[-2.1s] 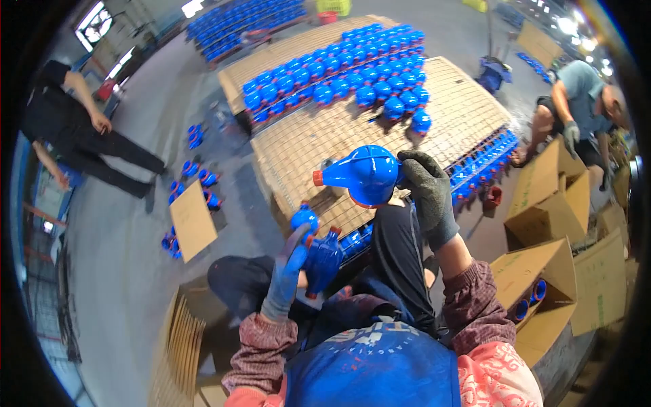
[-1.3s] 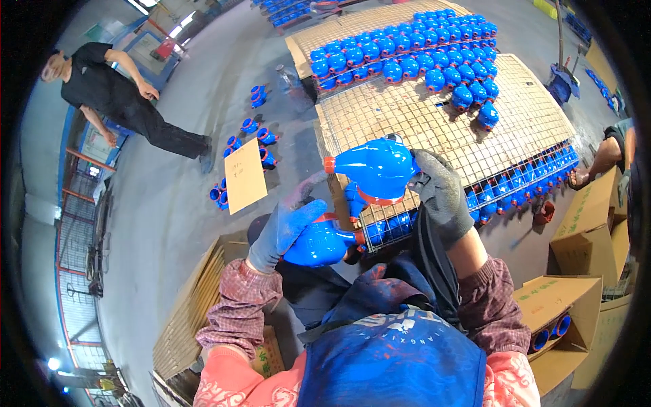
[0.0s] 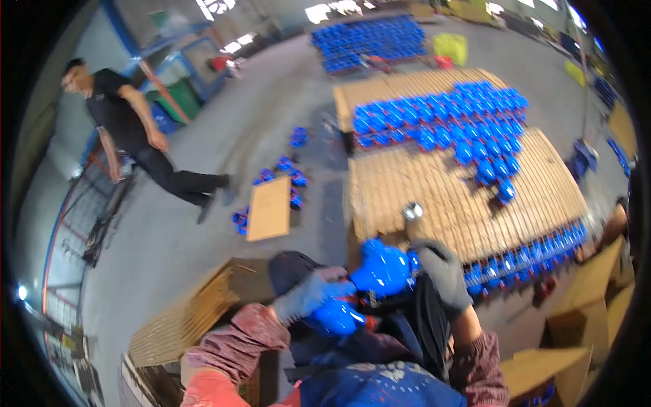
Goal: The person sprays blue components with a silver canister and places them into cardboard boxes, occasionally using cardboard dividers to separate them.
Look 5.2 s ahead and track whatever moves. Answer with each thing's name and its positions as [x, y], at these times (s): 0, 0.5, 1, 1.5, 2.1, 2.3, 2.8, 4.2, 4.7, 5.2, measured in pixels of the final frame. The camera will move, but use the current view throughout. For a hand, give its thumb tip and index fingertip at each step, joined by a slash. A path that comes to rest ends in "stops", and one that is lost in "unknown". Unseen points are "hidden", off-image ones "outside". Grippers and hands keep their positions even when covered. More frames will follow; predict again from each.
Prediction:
blue meter housing with red rims: [384, 271] [452, 267] [496, 263] [500, 266] [469, 251] [465, 246] stops
blue meter housing with red rims: [337, 316] [392, 309] [372, 294] [386, 285] [408, 263] [414, 260] [473, 328] [463, 304] [455, 303] [442, 299]
open cardboard box with dividers: [590, 295] [590, 295] [590, 295] [590, 295] [590, 295] [590, 295] [590, 295] [606, 311] stops
left hand: [350, 287]/[353, 286] [411, 285]/[414, 265] [363, 256]/[378, 255] [377, 251]/[388, 246] [387, 233]/[399, 230] [396, 230]/[405, 226] [475, 294]/[491, 301] [452, 302]/[440, 302] [443, 308]/[444, 291] [433, 278]/[434, 285]
right hand: [422, 253]/[414, 244] [492, 268]/[486, 256] [522, 276]/[526, 262] [525, 278]/[525, 267] [481, 256]/[477, 255] [487, 255]/[487, 253] [508, 315]/[503, 302] [607, 297]/[613, 298] [596, 304]/[599, 305] [609, 304]/[612, 306]

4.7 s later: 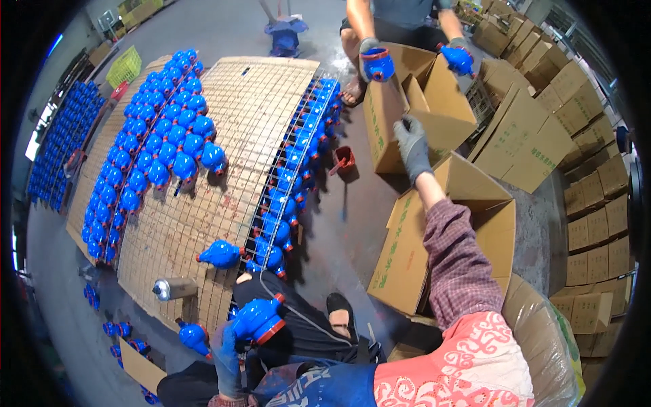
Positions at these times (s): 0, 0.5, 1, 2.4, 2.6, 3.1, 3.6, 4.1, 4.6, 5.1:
blue meter housing with red rims: [257, 321] [251, 324] [252, 322] [260, 324] [256, 327] [252, 331] [161, 347] [145, 345] [135, 349] [139, 354]
pair of blue meter housings: [377, 65] [377, 65] [377, 65] [400, 92] [384, 97] [358, 142] [211, 205] [195, 222] [195, 230] [195, 230]
silver spray can: [175, 289] [175, 289] [175, 289] [175, 289] [175, 289] [175, 289] [175, 289] [175, 289] [170, 284] [219, 367]
open cardboard box with dividers: [415, 110] [415, 107] [415, 110] [405, 122] stops
left hand: [254, 340]/[240, 326] [223, 329]/[232, 326] [224, 326]/[232, 322] [236, 334]/[242, 327] [232, 338]/[236, 329] [222, 345]/[233, 337] [148, 373]/[157, 368] [144, 376]/[152, 368] [143, 379]/[148, 370] [150, 383]/[154, 374]
right hand: [395, 123]/[402, 117] [413, 106]/[420, 101] [413, 118]/[419, 112] [404, 80]/[392, 74] [391, 87]/[388, 85] [375, 135]/[376, 128] [221, 198]/[221, 191] [202, 223]/[205, 217] [171, 294]/[161, 267] [209, 361]/[182, 325]

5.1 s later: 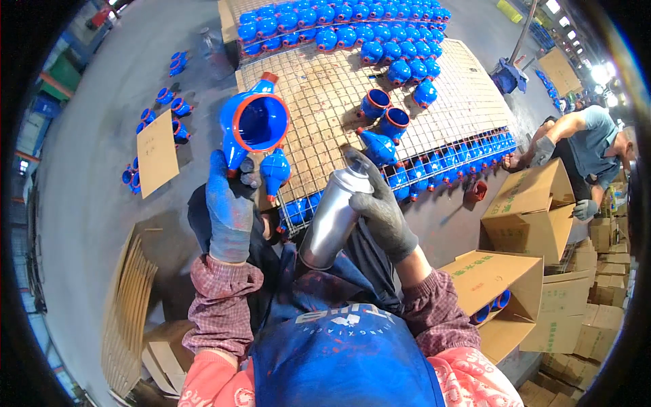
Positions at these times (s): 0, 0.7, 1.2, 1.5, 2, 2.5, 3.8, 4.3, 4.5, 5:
blue meter housing with red rims: [252, 121] [238, 171] [251, 189] [254, 196] [237, 217] [254, 224] [269, 236] [257, 228] [263, 228] [268, 235]
silver spray can: [335, 216] [325, 268] [338, 259] [344, 253] [389, 257] [337, 269] [345, 257] [340, 248] [348, 246] [369, 240]
left hand: [216, 154]/[236, 153] [194, 203]/[211, 201] [219, 215]/[231, 222] [215, 215]/[230, 226] [197, 226]/[211, 244] [212, 223]/[224, 219] [250, 261]/[274, 269] [233, 249]/[250, 256] [236, 251]/[250, 252] [225, 259]/[244, 247]
right hand: [350, 203]/[352, 153] [325, 291]/[318, 231] [343, 274]/[345, 225] [341, 264]/[351, 219] [411, 253]/[428, 226] [331, 281]/[334, 234] [339, 267]/[344, 224] [333, 261]/[336, 219] [341, 255]/[347, 216] [362, 243]/[389, 204]

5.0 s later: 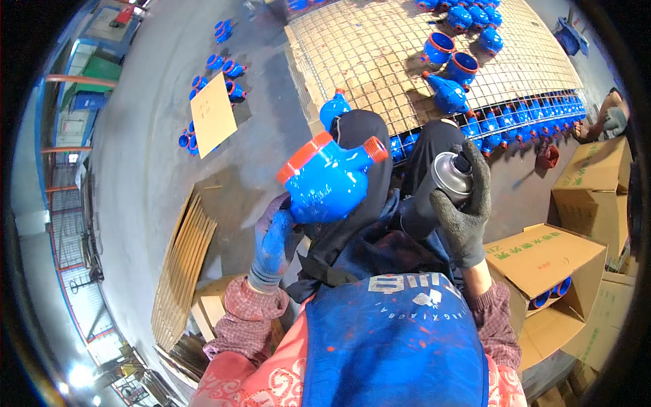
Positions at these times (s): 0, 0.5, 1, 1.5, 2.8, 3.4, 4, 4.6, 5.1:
blue meter housing with red rims: [325, 181] [385, 197] [425, 157] [503, 159] [457, 189] [444, 198] [459, 207] [491, 212] [477, 199]
silver spray can: [439, 190] [490, 202] [525, 211] [500, 198] hidden [484, 211] stops
left hand: [275, 207]/[299, 195] [332, 202]/[340, 177] [393, 191]/[393, 158] [457, 164]/[456, 179] [406, 172]/[421, 188] [399, 165]/[410, 190] [416, 167]/[415, 205] [475, 224]/[467, 199] [442, 187]/[438, 185]
right hand: [432, 193]/[463, 147] [482, 198]/[526, 163] [508, 214]/[546, 200] [489, 197]/[511, 198] [494, 184]/[486, 168] [469, 213]/[476, 198] [476, 213]/[478, 217] [493, 214]/[495, 196] [521, 211]/[499, 203]

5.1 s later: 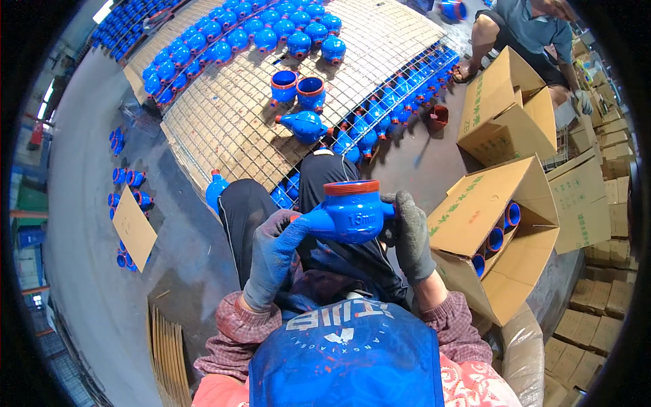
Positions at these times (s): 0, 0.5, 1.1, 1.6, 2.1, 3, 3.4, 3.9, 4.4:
blue meter housing with red rims: [349, 213] [352, 221] [369, 223] [389, 232] [406, 224] [542, 247] [496, 266] [485, 280] [485, 280]
blue meter housing with red rims: [216, 190] [216, 190] [216, 190] [216, 190] [216, 190] [216, 190] [216, 190] [216, 190] [229, 190]
left hand: [306, 223]/[307, 220] [307, 225]/[322, 234] [308, 221]/[328, 228] [338, 235]/[335, 207] [364, 218]/[360, 195] [332, 144]/[353, 135] [235, 152]/[243, 137] [195, 180]/[192, 176] [220, 180]/[228, 173]
right hand: [404, 195]/[380, 201] [404, 204]/[386, 199] [421, 205]/[398, 201] [421, 227]/[416, 199] [425, 225]/[420, 201] [516, 244]/[538, 238] [488, 274]/[498, 275] [500, 267]/[504, 266] [376, 218]/[377, 195]

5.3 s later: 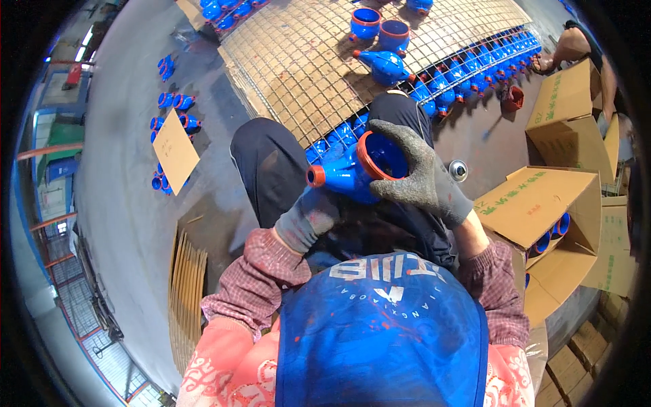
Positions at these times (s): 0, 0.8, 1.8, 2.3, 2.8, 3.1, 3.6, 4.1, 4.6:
blue meter housing with red rims: [364, 168] [389, 154] [361, 159] [385, 147] [438, 115] [452, 132] [451, 142] [426, 147] [412, 158]
left hand: [341, 172]/[365, 158] [329, 142]/[339, 134] [316, 116]/[332, 102] [340, 81]/[373, 73] [384, 38]/[427, 52] [407, 69]/[437, 76] [414, 97]/[426, 97] [381, 108]/[393, 103] [362, 125]/[381, 130]
right hand: [377, 191]/[373, 126] [445, 165]/[422, 156] [390, 212]/[396, 174] [414, 188]/[388, 180] [449, 156]/[445, 157] [448, 174]/[452, 160] [471, 163]/[453, 173] [469, 160]/[450, 148] [450, 167]/[429, 154]

